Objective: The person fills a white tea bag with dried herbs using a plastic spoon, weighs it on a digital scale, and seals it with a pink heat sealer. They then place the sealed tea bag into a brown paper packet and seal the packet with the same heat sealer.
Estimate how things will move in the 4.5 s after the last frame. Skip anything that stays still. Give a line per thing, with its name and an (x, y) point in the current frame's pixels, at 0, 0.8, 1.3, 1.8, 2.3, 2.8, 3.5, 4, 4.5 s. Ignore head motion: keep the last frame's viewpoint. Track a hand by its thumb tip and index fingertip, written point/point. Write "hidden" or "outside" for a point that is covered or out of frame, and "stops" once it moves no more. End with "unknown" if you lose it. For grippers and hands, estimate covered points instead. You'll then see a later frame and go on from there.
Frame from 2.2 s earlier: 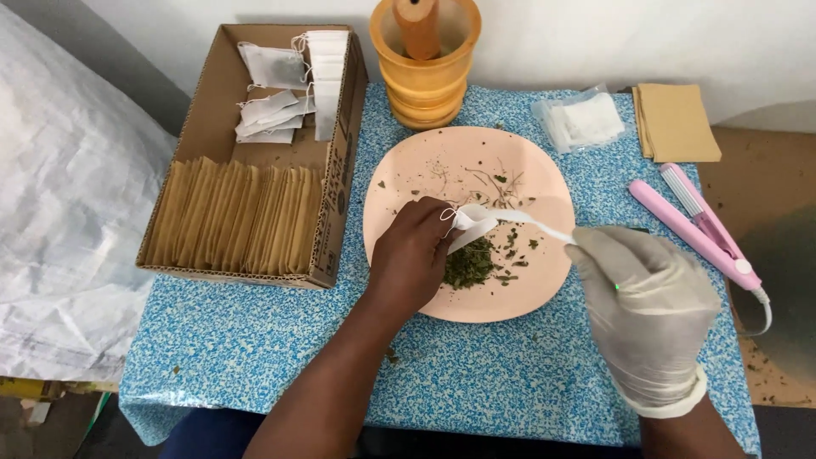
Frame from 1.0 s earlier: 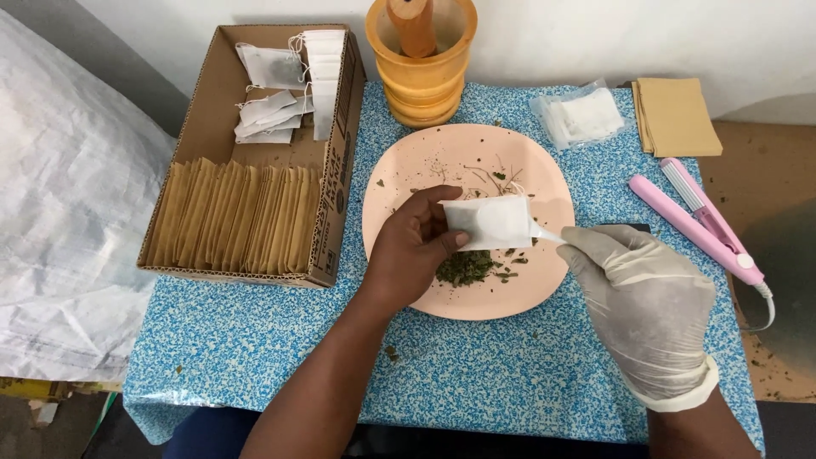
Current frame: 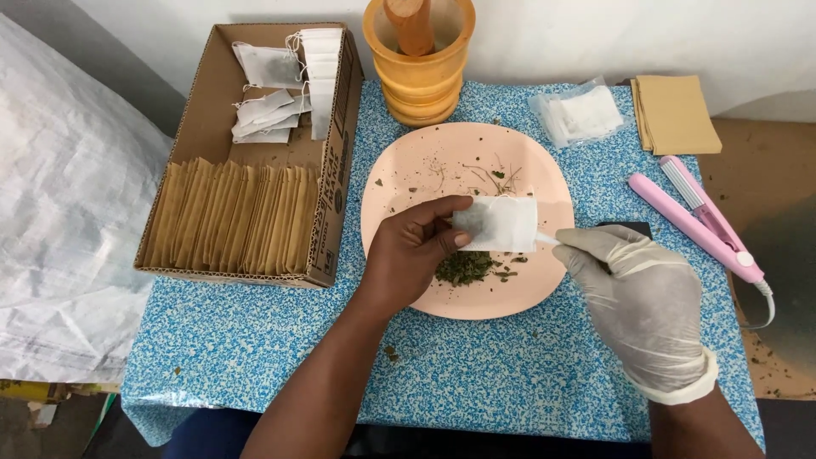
white tea bag: (495, 223) (493, 222) (491, 221) (484, 217) (478, 215) (458, 189) (449, 193) (490, 214) (487, 222)
white plastic spoon: (544, 238) (541, 239) (539, 238) (542, 229) (544, 230) (560, 217) (503, 248) stops
left hand: (465, 238)/(465, 203) (465, 236)/(467, 204) (464, 235)/(463, 208) (455, 228)/(452, 203) (449, 225)/(446, 198) (440, 215)/(419, 166) (461, 227)/(450, 186) (495, 249)/(488, 205) (486, 237)/(491, 204)
right hand: (556, 254)/(560, 234) (552, 253)/(554, 235) (552, 253)/(554, 237) (569, 248)/(570, 227) (568, 249)/(569, 230) (589, 235)/(585, 218) (516, 246)/(532, 207) (489, 270)/(526, 190) (500, 267)/(517, 200)

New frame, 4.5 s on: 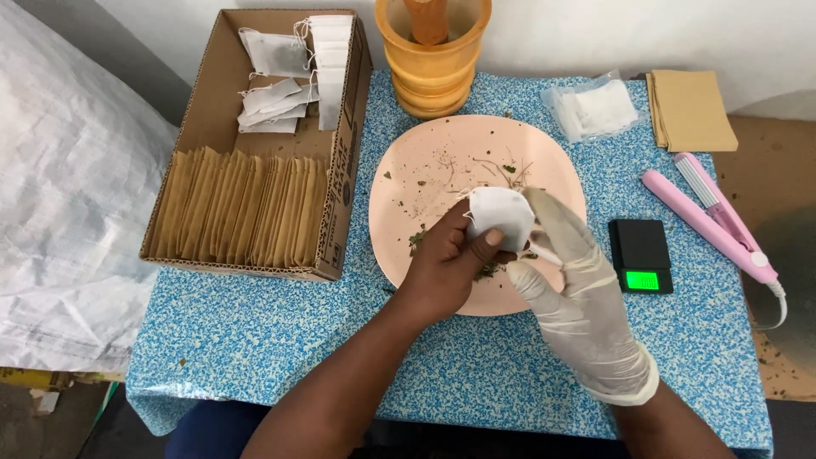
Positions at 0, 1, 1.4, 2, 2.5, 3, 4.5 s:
white tea bag: (500, 218) (511, 242) (513, 242) (510, 240) (522, 242) (521, 239) (537, 216)
left hand: (498, 233)/(502, 199) (501, 238)/(511, 223) (506, 244)/(513, 233) (518, 253)/(518, 240) (517, 273)/(520, 244) (522, 270)/(521, 232) (514, 253)/(505, 227)
right hand: (513, 265)/(532, 196) (523, 254)/(543, 213) (530, 247)/(532, 230) (530, 247)/(525, 235) (543, 244)/(544, 218) (550, 246)/(567, 203) (548, 242)/(565, 185)

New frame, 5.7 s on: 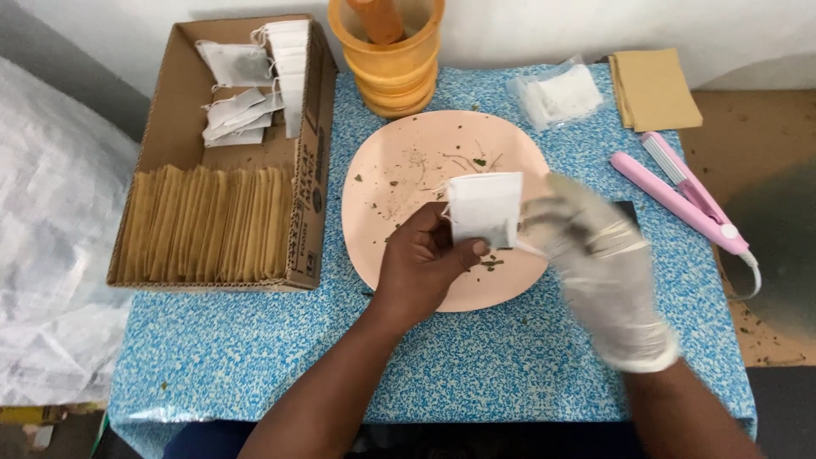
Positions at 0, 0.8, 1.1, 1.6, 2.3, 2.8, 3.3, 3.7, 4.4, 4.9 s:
white tea bag: (485, 210) (454, 201) (455, 200) (457, 201) (456, 200) (456, 200) (460, 204) (480, 219) (615, 192) (622, 212)
left hand: (483, 248)/(475, 209) (473, 241)/(455, 209) (475, 243)/(458, 209) (476, 243)/(457, 210) (474, 242)/(458, 213) (474, 243)/(458, 214) (477, 247)/(460, 211) (497, 262)/(484, 218) (484, 255)/(473, 215) (480, 251)/(470, 211)
right hand: (528, 234)/(542, 177) (650, 239)/(617, 195) (647, 242)/(616, 201) (657, 216)/(672, 194) (691, 243)/(639, 171) (675, 260)/(643, 207) (668, 247)/(640, 209) (537, 262)/(542, 214) (644, 229)/(654, 172) (655, 239)/(651, 177)

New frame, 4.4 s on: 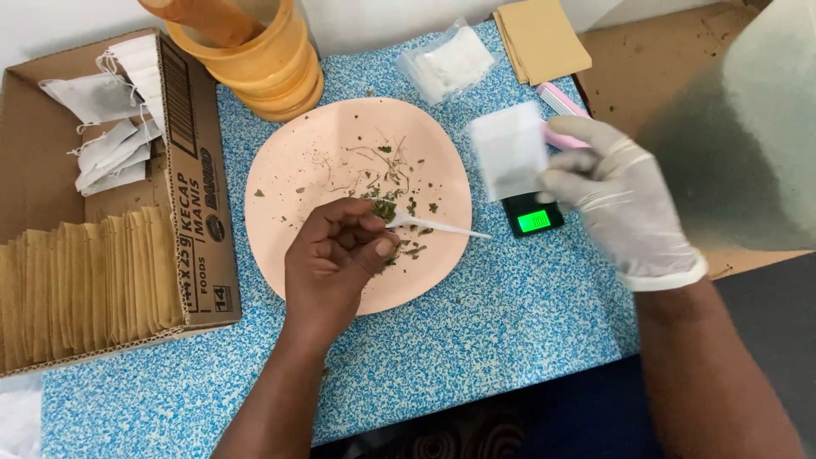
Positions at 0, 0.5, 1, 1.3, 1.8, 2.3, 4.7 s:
white tea bag: (509, 152) (520, 170) stops
left hand: (387, 247)/(367, 208) (383, 245)/(363, 205) (381, 245)/(361, 206) (379, 243)/(362, 206) (379, 244)/(359, 207) (380, 244)/(360, 207) (419, 21)/outside
right hand: (538, 185)/(538, 125) (552, 192)/(536, 131) (574, 159)/(582, 124) (571, 148)/(579, 119) (573, 135)/(587, 105) (579, 134)/(592, 103) (547, 170)/(538, 121)

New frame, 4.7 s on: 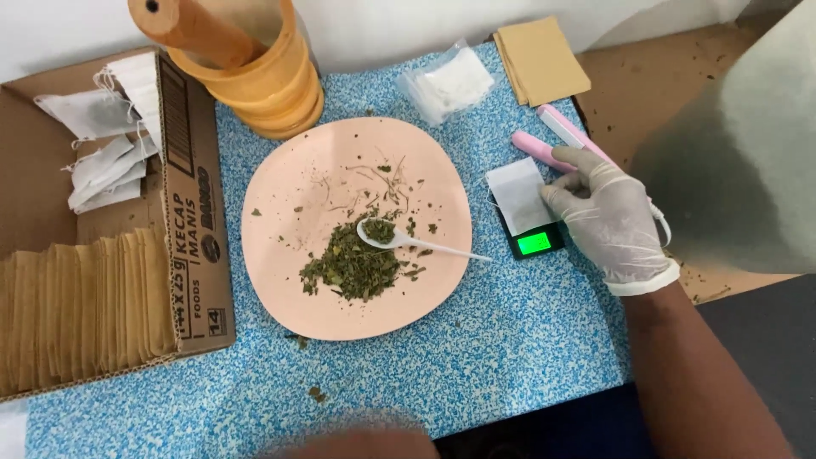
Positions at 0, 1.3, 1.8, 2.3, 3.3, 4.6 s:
white tea bag: (520, 195) (332, 238) (275, 276) (280, 278) (345, 245) (336, 265)
pink heat sealer: (565, 144) (565, 144) (563, 152) (585, 135) (384, 258) (384, 262)
left hand: (429, 85)/outside (345, 247)/(343, 227) (274, 278)/(272, 249) (296, 322)/(268, 222) (333, 272)/(305, 221) (334, 281)/(306, 219)
right hand: (547, 194)/(538, 145) (543, 167)/(541, 125) (568, 177)/(587, 137) (581, 162)/(607, 172) (402, 294)/(396, 230) (402, 290)/(401, 234)

